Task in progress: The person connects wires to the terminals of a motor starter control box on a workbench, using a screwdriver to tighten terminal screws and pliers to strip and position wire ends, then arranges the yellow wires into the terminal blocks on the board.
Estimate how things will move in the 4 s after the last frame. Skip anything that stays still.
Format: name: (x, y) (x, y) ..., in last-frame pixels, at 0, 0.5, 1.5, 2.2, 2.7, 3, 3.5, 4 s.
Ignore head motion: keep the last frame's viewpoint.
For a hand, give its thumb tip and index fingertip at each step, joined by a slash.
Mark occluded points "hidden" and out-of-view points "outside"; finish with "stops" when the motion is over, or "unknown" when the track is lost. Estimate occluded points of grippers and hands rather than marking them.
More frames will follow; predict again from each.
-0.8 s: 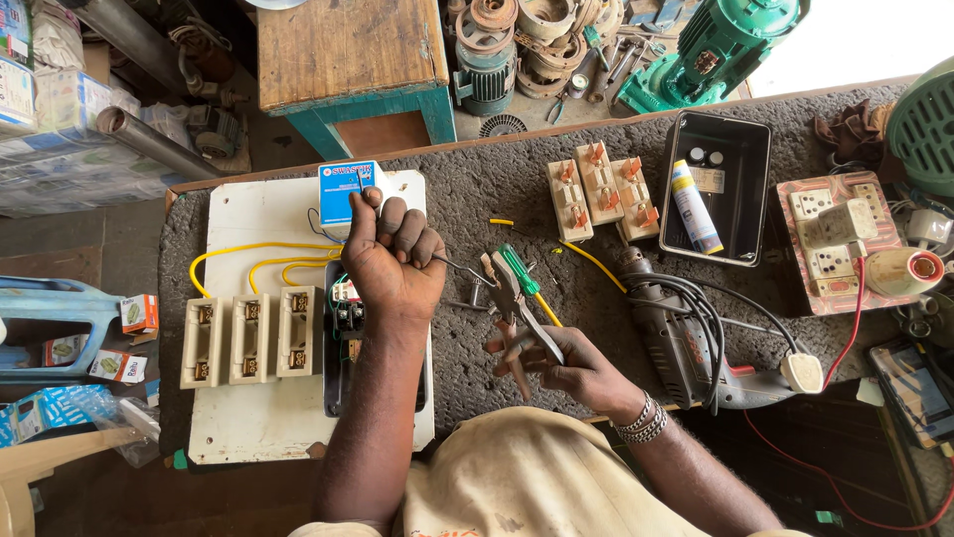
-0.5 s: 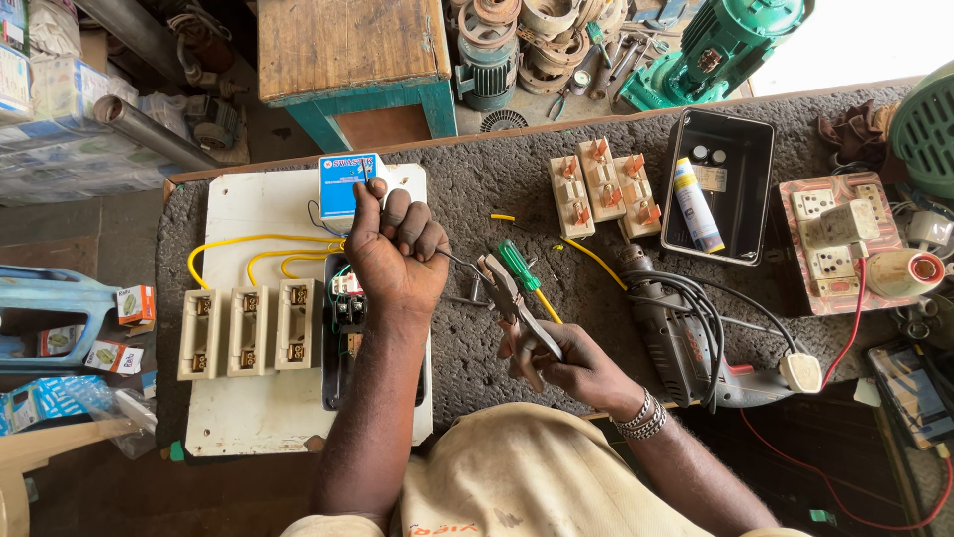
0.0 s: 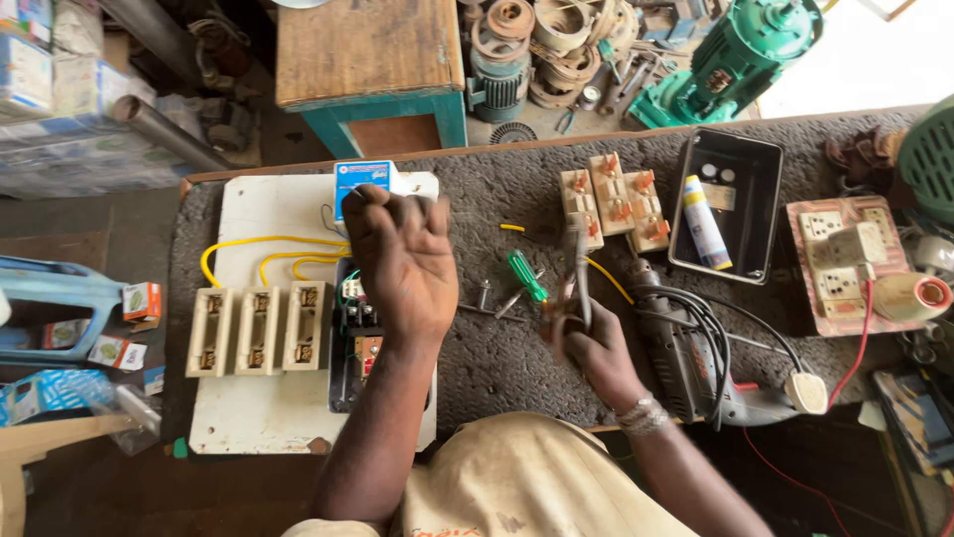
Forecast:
metal pliers: (575, 276) (532, 284) (513, 317) (517, 318) (526, 311) (528, 320) (520, 319) (528, 306)
short black wire piece: (359, 194) (483, 245) (466, 293) (440, 260) (457, 279) (469, 292) (497, 300) (502, 295)
left hand: (375, 216)/(385, 204) (470, 250)/(462, 243) (472, 287)/(469, 286) (461, 268)/(457, 268) (462, 268)/(453, 285) (470, 289)/(455, 294) (495, 304)/(496, 298) (501, 300)/(495, 300)
right hand: (563, 338)/(550, 304) (542, 376)/(509, 308) (534, 358)/(528, 356) (534, 403)/(521, 379) (538, 399)/(529, 373) (542, 397)/(533, 375) (546, 405)/(507, 364) (538, 357)/(532, 363)

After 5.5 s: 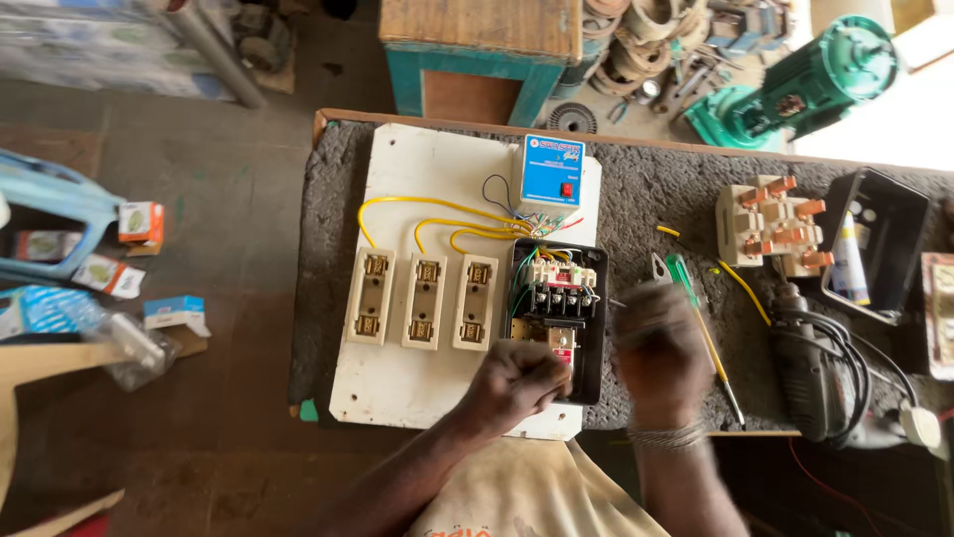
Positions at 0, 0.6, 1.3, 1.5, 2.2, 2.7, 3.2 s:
short black wire piece: (617, 304) (555, 248) (491, 188) (483, 205) (482, 195) stops
left hand: (559, 369)/(558, 396) (483, 250)/(480, 223) (483, 233)/(476, 220) (476, 236)/(482, 198) (475, 226)/(490, 202) (495, 246)/(479, 212) (505, 210)/(482, 213)
right hand: (690, 308)/(677, 299) (633, 176)/(634, 166) (480, 168)/(472, 161) (473, 180)/(467, 176) (481, 177)/(475, 172) (477, 172)/(467, 168) (466, 182)/(471, 176)

